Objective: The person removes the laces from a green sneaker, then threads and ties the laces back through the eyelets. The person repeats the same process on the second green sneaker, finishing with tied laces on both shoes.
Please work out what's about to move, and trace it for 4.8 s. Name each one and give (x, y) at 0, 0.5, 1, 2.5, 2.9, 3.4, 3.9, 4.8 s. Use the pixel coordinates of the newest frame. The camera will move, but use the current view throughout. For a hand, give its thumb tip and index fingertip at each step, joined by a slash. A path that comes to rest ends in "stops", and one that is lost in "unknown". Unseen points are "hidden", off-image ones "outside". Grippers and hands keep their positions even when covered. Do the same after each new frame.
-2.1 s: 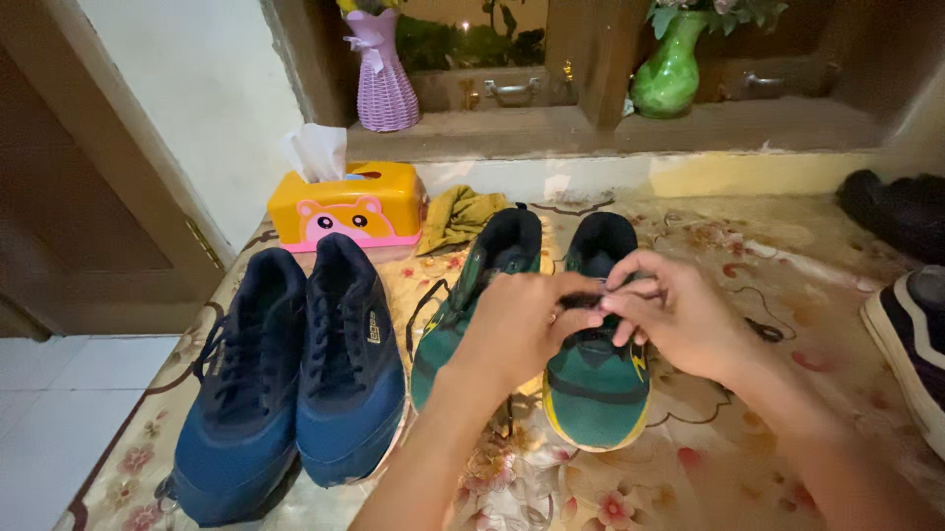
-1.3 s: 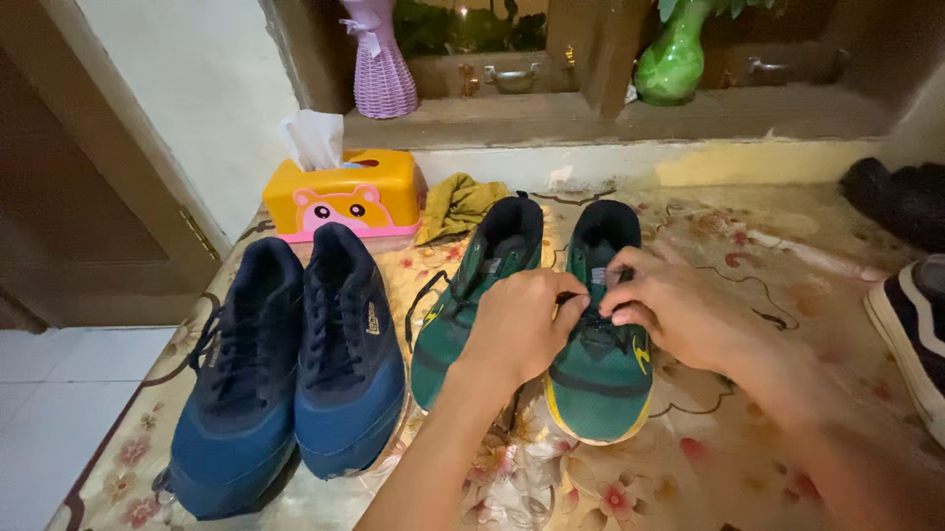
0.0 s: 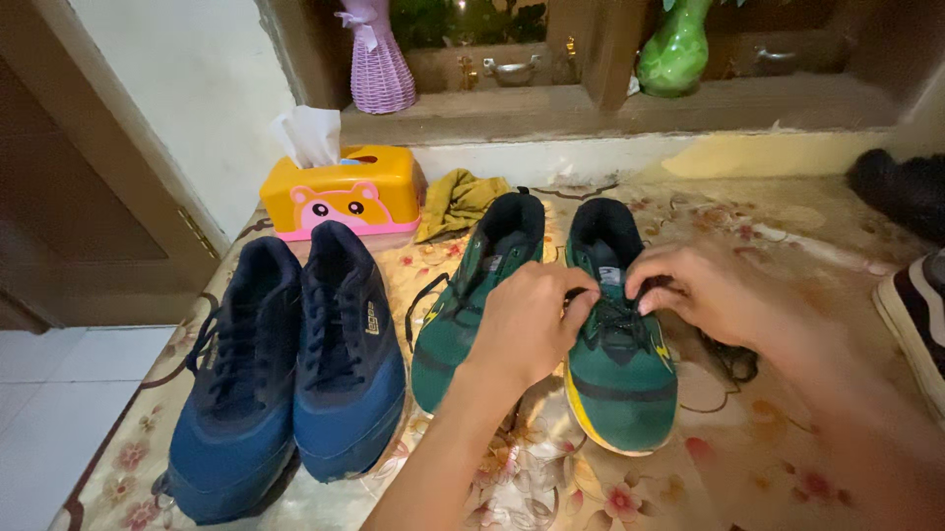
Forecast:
left hand: (592, 300)/(590, 294) (600, 292)/(600, 280) (599, 303)/(598, 298) (599, 309)/(602, 303) (600, 306)/(601, 298) (596, 307)/(597, 295) (597, 306)/(598, 296) (608, 299)/(611, 292)
right hand: (643, 310)/(639, 291) (644, 298)/(620, 287) (658, 296)/(621, 283) (625, 321)/(603, 314) (628, 309)/(620, 296) (629, 296)/(617, 287) (640, 294)/(622, 288) (637, 288)/(631, 272)

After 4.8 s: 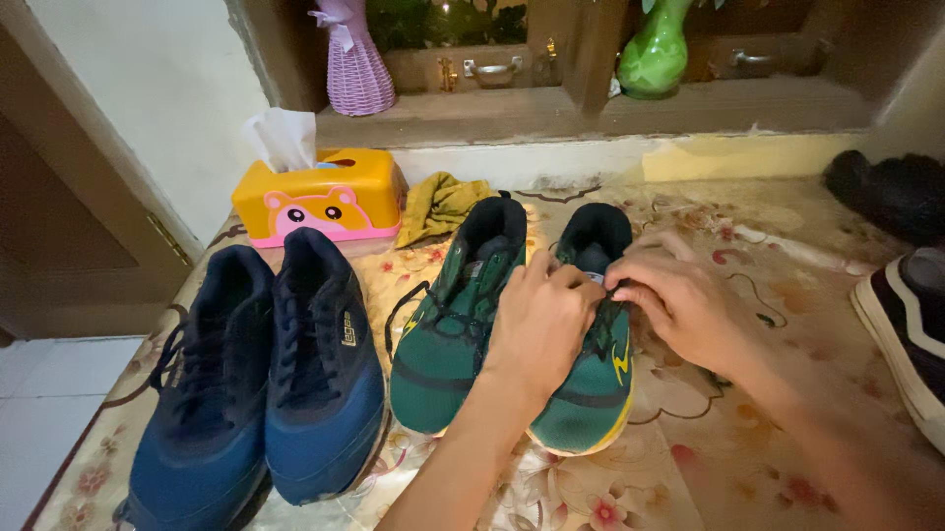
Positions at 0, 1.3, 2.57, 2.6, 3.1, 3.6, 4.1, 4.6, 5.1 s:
green sneaker with yellow sole: (588, 333) (582, 336) (601, 329) (600, 329) (609, 326) stops
black shoelace: (604, 313) (600, 299) (612, 300) (611, 298) (649, 295) (633, 304) (674, 305) (620, 304) (688, 312)
left hand: (592, 307)/(595, 300) (575, 294)/(589, 260) (605, 298)/(599, 287) (605, 297)/(599, 286) (606, 301)/(590, 292) (600, 301)/(584, 292) (599, 304)/(580, 299) (602, 300)/(593, 288) (612, 316)/(596, 297)
right hand: (622, 296)/(615, 279) (614, 291)/(611, 281) (624, 289)/(619, 275) (622, 293)/(616, 276) (685, 259)/(681, 260) (624, 298)/(625, 288) (725, 251)/(753, 282) (614, 292)/(613, 274) (748, 256)/(749, 243)

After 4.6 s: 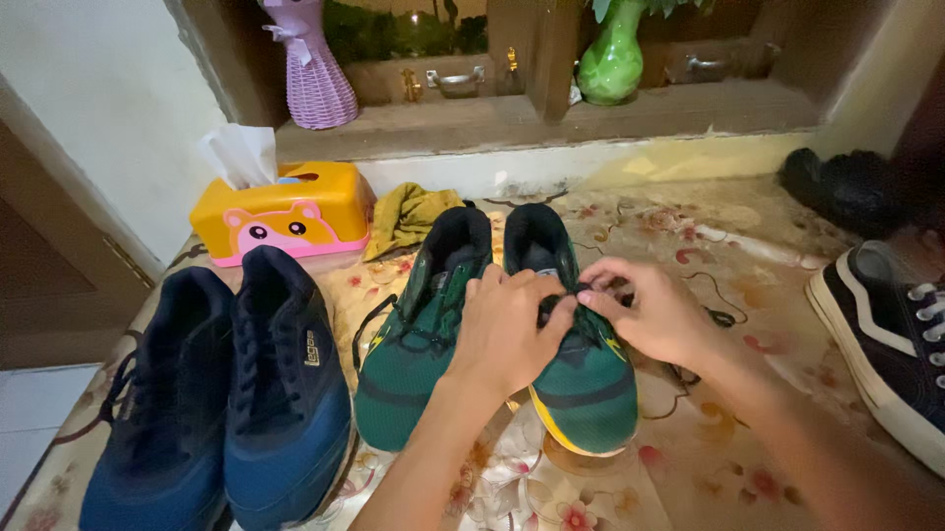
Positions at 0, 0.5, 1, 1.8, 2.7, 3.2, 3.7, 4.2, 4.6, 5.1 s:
black shoelace: (589, 310) (657, 315) (601, 314) (618, 308) (561, 325) (558, 322) (567, 315) (572, 320) (581, 300) (615, 207)
left hand: (570, 308)/(561, 295) (580, 323)/(564, 305) (578, 321)/(566, 306) (567, 309)/(556, 311) (557, 318)/(555, 297) (525, 303)/(520, 295) (510, 313)/(549, 274) (556, 314)/(547, 293) (547, 294)/(547, 269) (524, 225)/(521, 234)
right hand: (583, 298)/(581, 280) (710, 258)/(711, 244) (591, 301)/(596, 293) (618, 277)/(613, 258) (570, 309)/(560, 280) (578, 303)/(562, 297) (605, 284)/(575, 278) (578, 310)/(571, 294) (600, 263)/(583, 253) (703, 182)/(691, 176)

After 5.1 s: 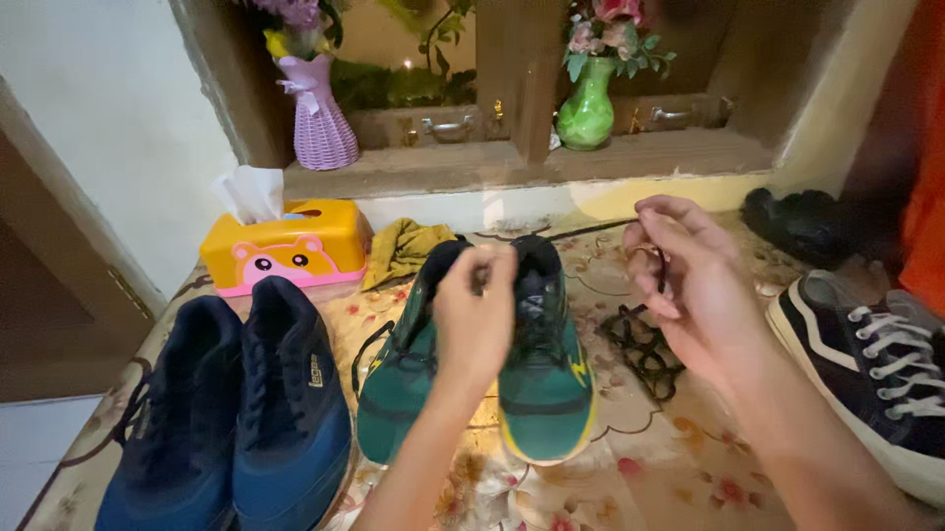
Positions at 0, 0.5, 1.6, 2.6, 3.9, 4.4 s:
black shoelace: (583, 236) (559, 314) (538, 332) (541, 337) (548, 342) (550, 345)
left hand: (507, 251)/(504, 259) (553, 291)/(567, 279) (522, 323)/(523, 296) (529, 306)/(524, 293) (525, 319)/(521, 307) (524, 320)/(524, 300)
right hand: (654, 216)/(645, 210) (588, 276)/(580, 270) (531, 307)/(530, 307) (539, 298)/(533, 298) (548, 298)/(539, 305) (552, 300)/(546, 300)

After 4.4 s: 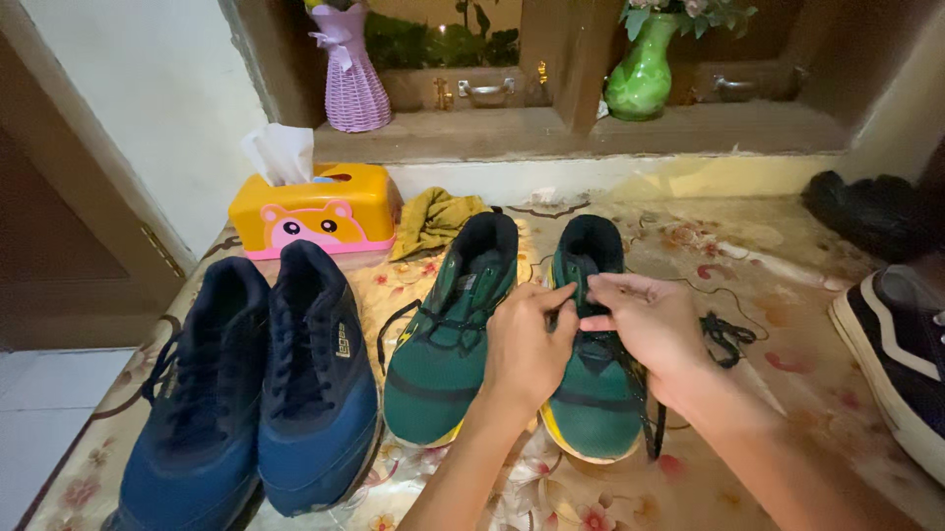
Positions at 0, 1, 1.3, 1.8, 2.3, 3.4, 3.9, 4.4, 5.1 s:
left hand: (569, 307)/(569, 285) (579, 302)/(569, 294) (587, 299)/(562, 285) (562, 297)/(555, 288) (563, 298)/(552, 290) (567, 292)/(553, 289) (562, 294)/(552, 296) (560, 295)/(547, 285) (563, 297)/(554, 287)
right hand: (600, 286)/(591, 286) (592, 284)/(588, 287) (591, 286)/(585, 286) (580, 297)/(578, 285) (578, 296)/(579, 283) (574, 295)/(578, 283) (576, 304)/(577, 298) (575, 291)/(575, 285) (581, 292)/(576, 279)

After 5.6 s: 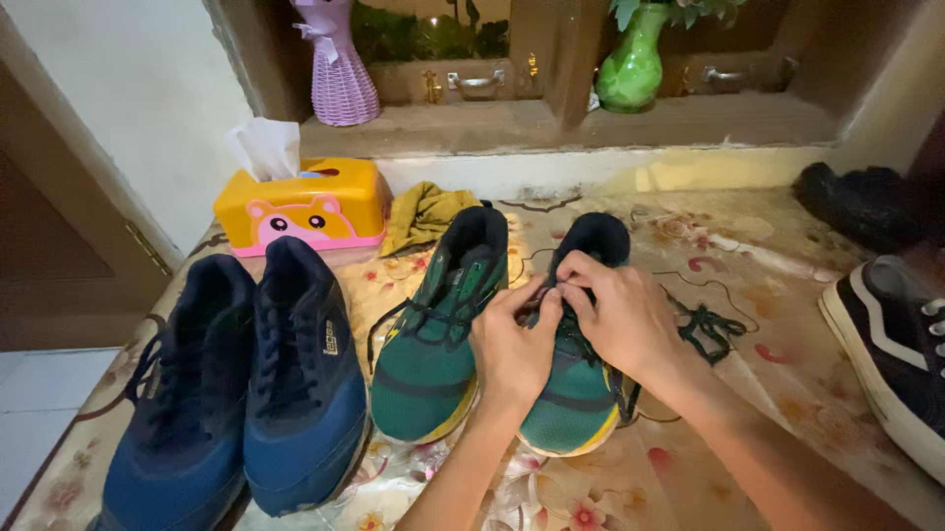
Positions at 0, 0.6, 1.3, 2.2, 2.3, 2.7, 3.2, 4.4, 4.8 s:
black shoelace: (570, 324) (562, 317) (531, 306) (515, 302) (516, 301) (558, 312) (513, 293) (567, 313) (562, 322)
left hand: (553, 295)/(540, 277) (536, 288)/(534, 289) (419, 255)/(411, 249) (402, 253)/(405, 248) (411, 261)/(409, 262) (541, 305)/(536, 285) (410, 257)/(414, 249) (539, 299)/(553, 289) (560, 283)/(558, 264)
right hand: (564, 287)/(567, 275) (565, 300)/(567, 271) (586, 312)/(591, 285) (594, 296)/(611, 277) (586, 302)/(596, 280) (579, 311)/(583, 287) (595, 306)/(601, 281) (594, 296)/(591, 286) (567, 277)/(544, 264)

